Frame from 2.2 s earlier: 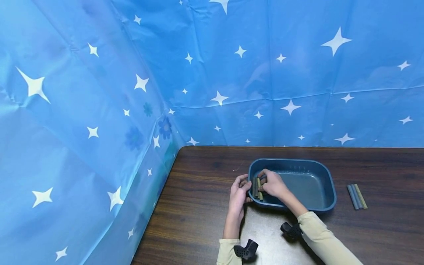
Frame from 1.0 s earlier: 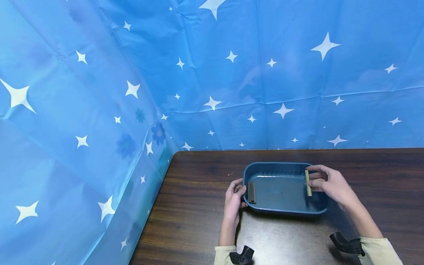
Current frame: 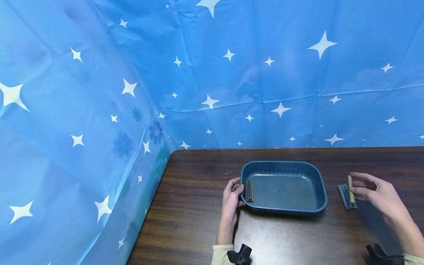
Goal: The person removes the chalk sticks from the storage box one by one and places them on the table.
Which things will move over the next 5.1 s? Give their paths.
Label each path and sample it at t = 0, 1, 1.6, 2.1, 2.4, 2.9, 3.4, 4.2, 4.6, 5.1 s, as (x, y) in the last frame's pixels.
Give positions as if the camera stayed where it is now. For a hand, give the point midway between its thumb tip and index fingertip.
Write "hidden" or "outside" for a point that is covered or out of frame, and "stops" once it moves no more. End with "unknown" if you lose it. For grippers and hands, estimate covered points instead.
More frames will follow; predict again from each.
yellow chalk stick: (351, 189) (360, 197) (355, 195) (351, 196) stops
right hand: (336, 175) (346, 184) (341, 184) (345, 180) (345, 177) (333, 171) (313, 169) (265, 172) (252, 176) (245, 178)

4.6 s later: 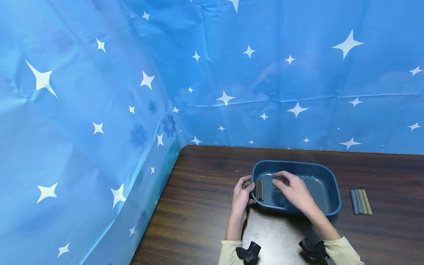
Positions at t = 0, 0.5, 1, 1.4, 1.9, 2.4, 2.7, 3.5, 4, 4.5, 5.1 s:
dark gray chalk stick: (256, 189) (256, 189) (256, 189) (257, 188) (258, 187) (265, 183) (274, 180) (308, 180) (330, 179) (347, 181) (374, 188)
right hand: (263, 175) (256, 177) (252, 179) (251, 178) (252, 177) (256, 177) (264, 173) (295, 172) (316, 171) (333, 172) (361, 179)

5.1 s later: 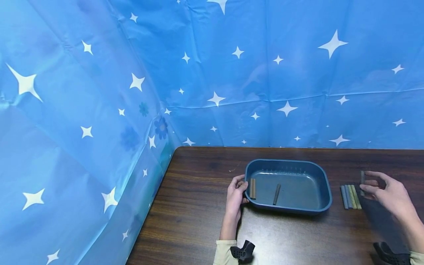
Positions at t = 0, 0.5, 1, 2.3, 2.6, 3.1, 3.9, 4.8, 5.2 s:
dark gray chalk stick: (362, 183) (365, 196) (360, 197) hidden (360, 197) stops
dark gray chalk stick: (276, 194) (276, 194) (276, 194) (276, 194) (276, 194) (276, 194) (274, 193) (255, 189) (256, 189)
right hand: (350, 175) (352, 188) (350, 189) (315, 172) (300, 174) (280, 180) (264, 182) (250, 184) (249, 184)

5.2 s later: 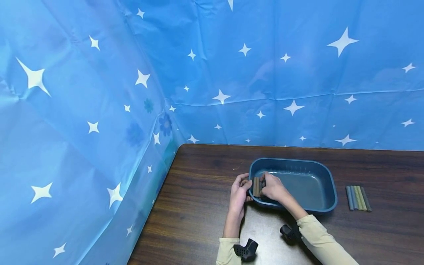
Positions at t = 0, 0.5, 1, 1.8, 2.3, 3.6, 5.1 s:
dark gray chalk stick: (261, 188) (260, 187) (268, 185) (302, 178) (321, 180) (369, 193) (371, 198)
right hand: (253, 183) (252, 182) (259, 174) (290, 166) (309, 168) (355, 180) (348, 174)

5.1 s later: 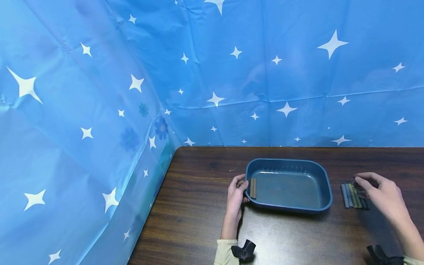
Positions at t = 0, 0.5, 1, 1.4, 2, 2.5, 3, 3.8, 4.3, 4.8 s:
brown chalk stick: (252, 188) (252, 188) (252, 188) (252, 188) (252, 188) (252, 188) (252, 188) (251, 186) (258, 182) (278, 176)
brown chalk stick: (255, 188) (255, 188) (255, 188) (255, 188) (255, 188) (255, 188) (255, 188) (251, 186) (265, 188) (265, 188)
right hand: (342, 173) (326, 171) (301, 172) (286, 174) (268, 175) (258, 177) (252, 179) (245, 177) (248, 174) (266, 167)

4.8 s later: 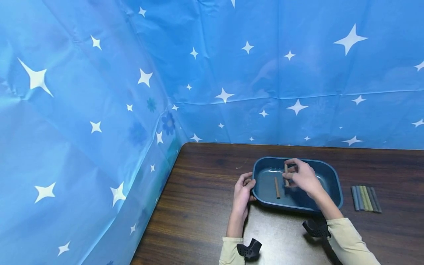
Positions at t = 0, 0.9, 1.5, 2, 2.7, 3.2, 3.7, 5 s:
brown chalk stick: (286, 175) (325, 179) (345, 182) (363, 189) (384, 199) stops
right hand: (273, 166) (309, 167) (328, 169) (345, 174) (368, 185) (371, 186) (379, 181) (314, 168)

